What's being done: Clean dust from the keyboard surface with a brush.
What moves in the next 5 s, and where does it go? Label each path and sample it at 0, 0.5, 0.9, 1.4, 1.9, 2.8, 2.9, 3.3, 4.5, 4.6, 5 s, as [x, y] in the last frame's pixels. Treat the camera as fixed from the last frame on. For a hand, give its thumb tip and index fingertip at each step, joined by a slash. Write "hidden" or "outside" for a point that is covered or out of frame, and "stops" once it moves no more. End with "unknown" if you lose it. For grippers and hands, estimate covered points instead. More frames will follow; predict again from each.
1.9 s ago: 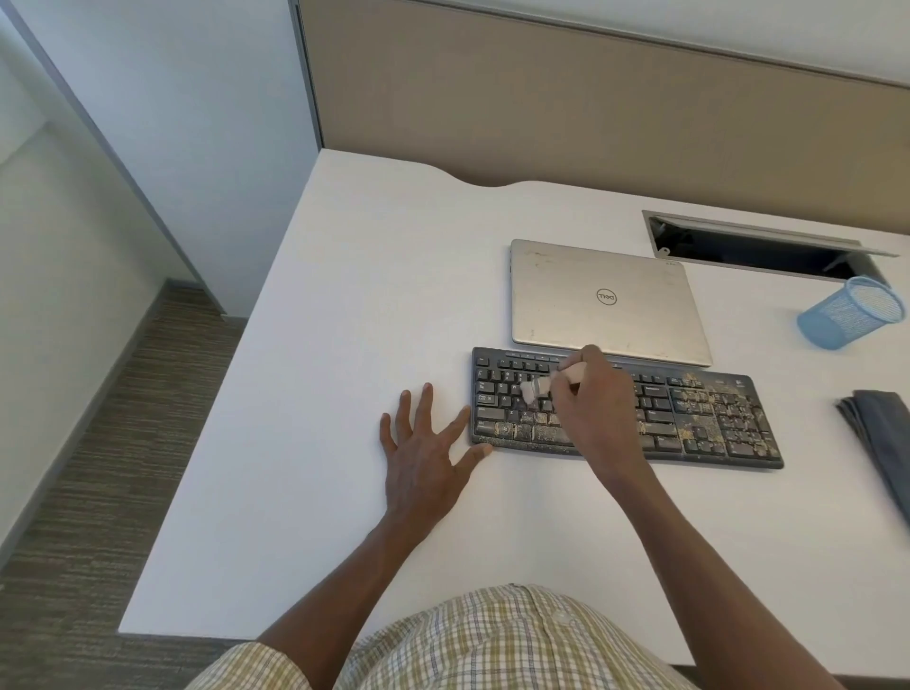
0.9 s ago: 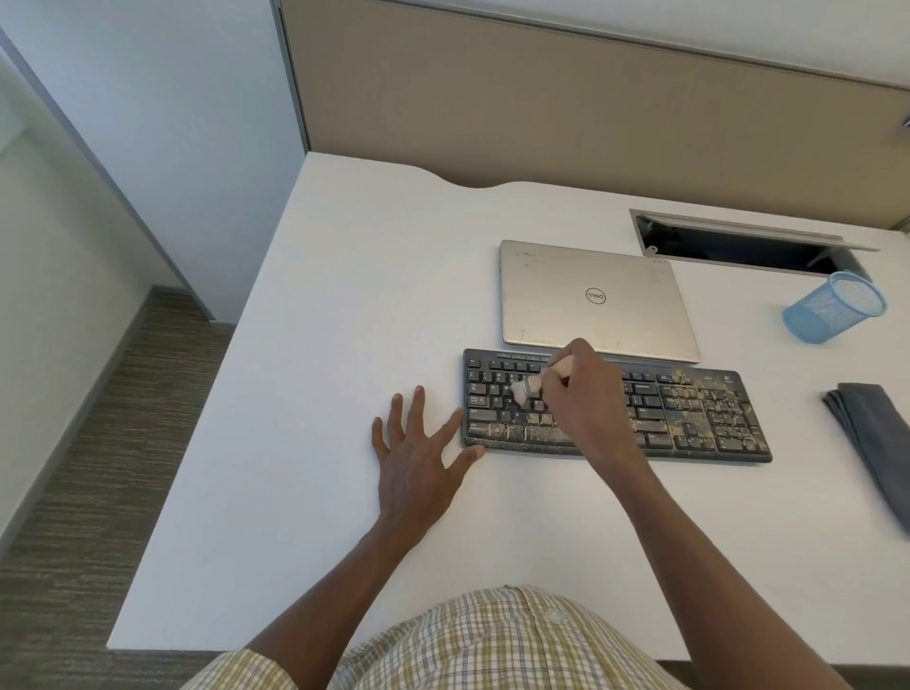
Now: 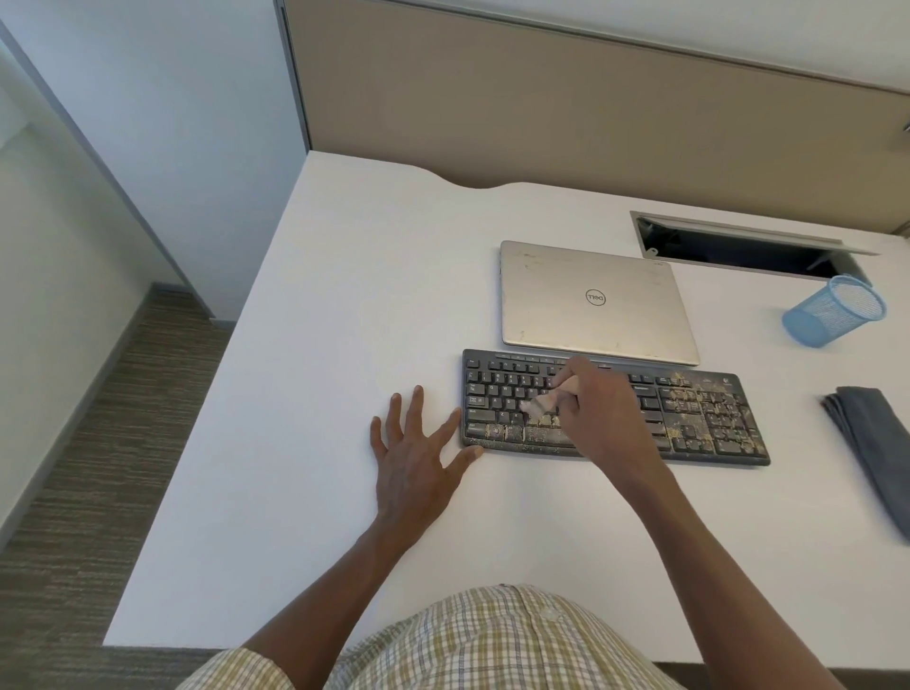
small wooden-handled brush: [550, 398] [557, 383] [551, 399] [542, 403] [565, 401] [565, 384] [561, 398] [564, 383] [584, 390] [597, 383] [586, 394]
right hand: [567, 391]/[559, 387] [571, 375]/[573, 374] [563, 380]/[564, 379] [563, 399]/[551, 399] [583, 401]/[571, 396] [581, 377]/[580, 375] [578, 384]/[576, 382] [581, 376]/[582, 374] [600, 381]/[598, 377] [616, 374]/[620, 364] [605, 379]/[607, 375]

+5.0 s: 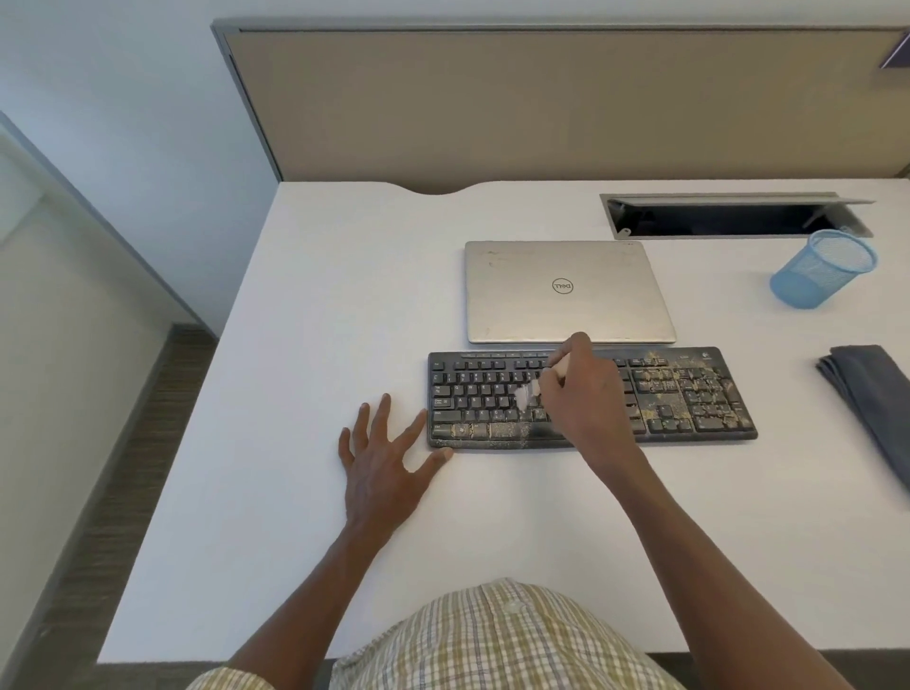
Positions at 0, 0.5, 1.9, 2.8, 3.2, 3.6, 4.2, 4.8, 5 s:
right hand: [556, 367]/[558, 362] [551, 369]/[549, 369] [550, 387]/[536, 385] [568, 367]/[567, 365] [563, 369]/[561, 367] [553, 364]/[550, 363] [567, 365]/[563, 364] [567, 391]/[552, 386] [548, 390]/[536, 393]

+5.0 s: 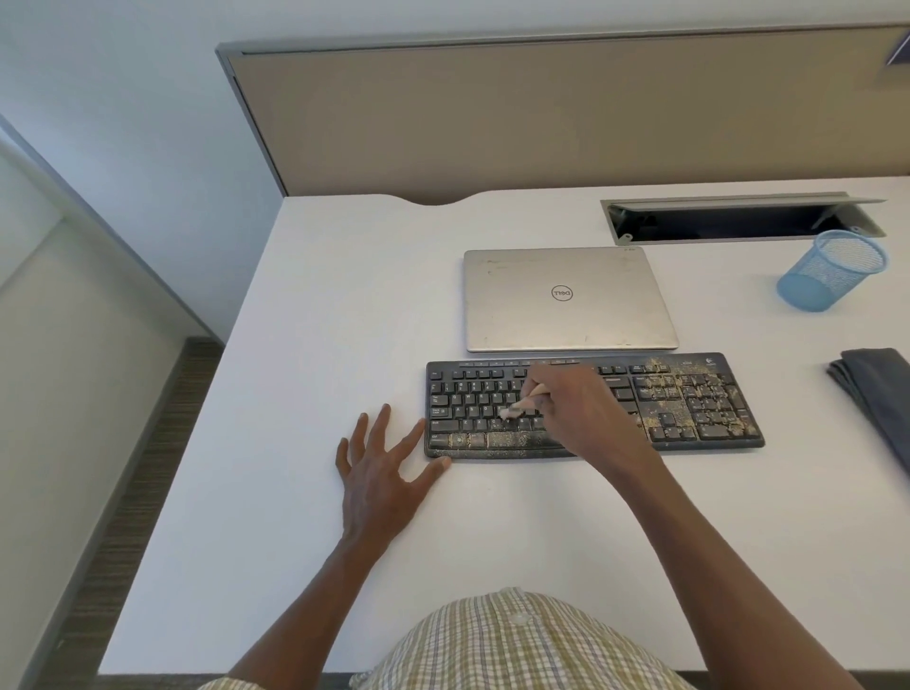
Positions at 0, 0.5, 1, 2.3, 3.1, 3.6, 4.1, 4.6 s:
small wooden-handled brush: [526, 403] [557, 399] [558, 396] [559, 392] [577, 384] [579, 384] [575, 388] [577, 402]
right hand: [543, 398]/[532, 401] [570, 389]/[563, 387] [574, 380]/[575, 378] [581, 376]/[578, 375] [593, 373]/[595, 371] [598, 370]/[598, 368] [593, 374]/[585, 375] [590, 398]/[579, 397]

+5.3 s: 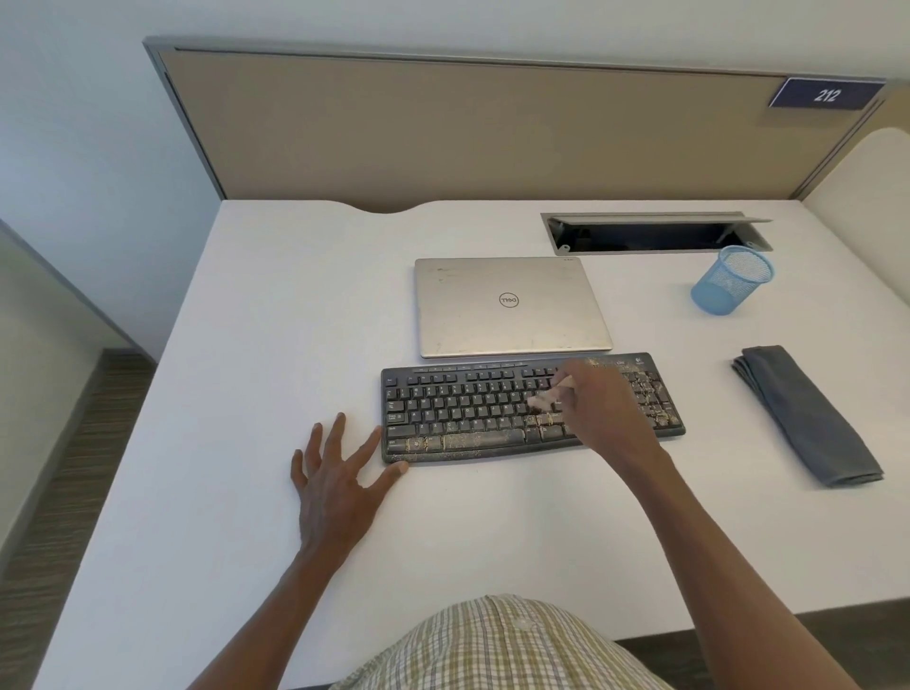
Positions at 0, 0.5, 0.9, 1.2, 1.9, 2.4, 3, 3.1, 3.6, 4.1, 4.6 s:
small wooden-handled brush: [552, 394] [544, 392] [544, 397] [545, 402] [531, 394] [545, 398] [561, 384] [558, 397] [555, 393] [553, 389] [566, 387]
right hand: [563, 387]/[559, 388] [560, 374]/[559, 370] [560, 380]/[555, 379] [559, 380]/[554, 377] [544, 381]/[542, 380] [560, 387]/[549, 391] [575, 375]/[576, 373] [576, 381]/[574, 382] [572, 377]/[571, 378] [573, 377]/[570, 378] [585, 372]/[585, 370]

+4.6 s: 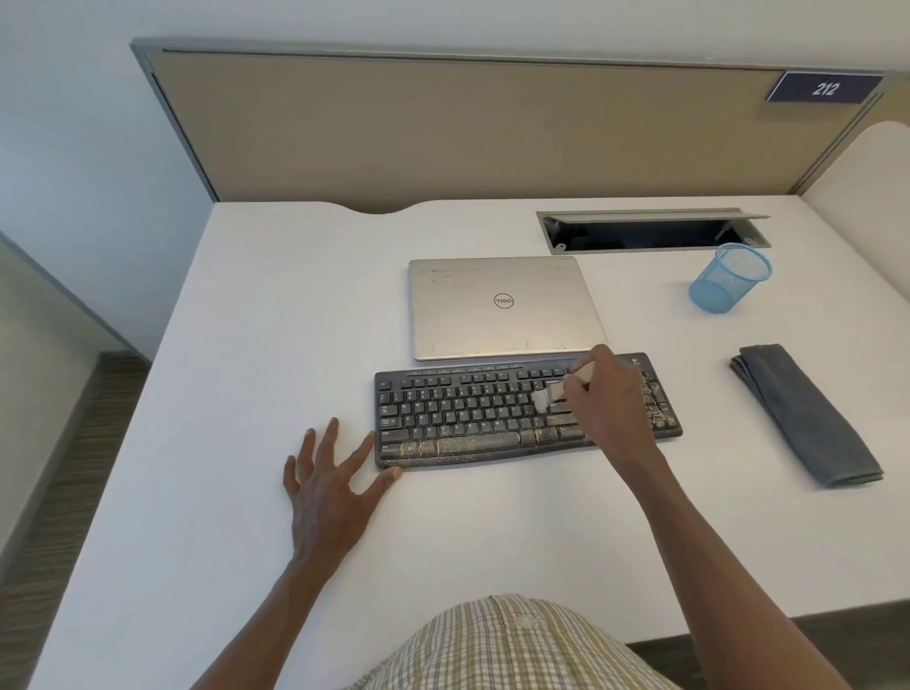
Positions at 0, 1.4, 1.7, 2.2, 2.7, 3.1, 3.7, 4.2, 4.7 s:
small wooden-handled brush: [560, 390] [568, 384] [566, 384] [564, 385] [564, 384] [565, 396] [557, 404] [580, 391] [598, 381]
right hand: [579, 375]/[580, 373] [586, 376]/[586, 375] [583, 374]/[583, 374] [582, 375]/[581, 377] [581, 375]/[580, 375] [580, 378]/[579, 379] [580, 394]/[562, 400] [595, 385]/[591, 386] [620, 372]/[620, 373]

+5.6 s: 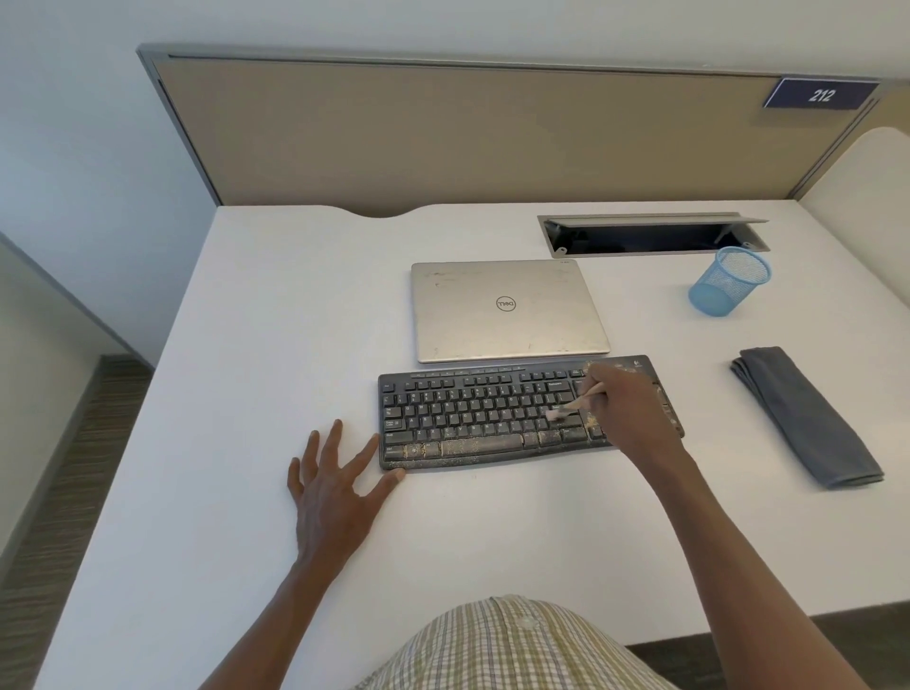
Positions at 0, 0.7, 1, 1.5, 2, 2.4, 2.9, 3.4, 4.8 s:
small wooden-handled brush: [574, 405] [569, 390] [565, 394] [592, 391] [467, 410] [423, 421] [396, 424] [395, 437] [415, 423]
right hand: [601, 397]/[588, 402] [589, 382]/[589, 380] [589, 384]/[579, 384] [613, 387]/[611, 383] [481, 401]/[482, 395] [436, 411]/[438, 408] [413, 418]/[402, 410] [420, 429]/[403, 429] [431, 409]/[428, 407]

